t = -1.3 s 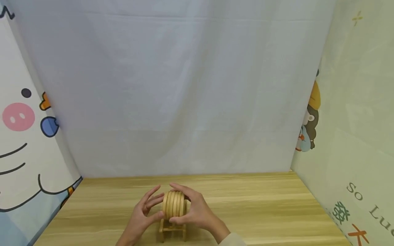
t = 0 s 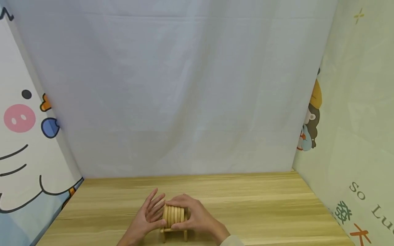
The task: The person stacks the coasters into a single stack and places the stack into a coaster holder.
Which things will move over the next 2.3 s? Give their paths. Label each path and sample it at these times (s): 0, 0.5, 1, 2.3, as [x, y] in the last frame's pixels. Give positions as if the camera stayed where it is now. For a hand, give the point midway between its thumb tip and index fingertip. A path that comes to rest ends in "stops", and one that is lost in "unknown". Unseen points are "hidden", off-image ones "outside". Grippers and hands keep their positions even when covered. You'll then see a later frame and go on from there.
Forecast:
left hand: [162, 197] [162, 197] [161, 194] [159, 184]
right hand: [167, 208] [168, 210] [170, 202] [246, 183]

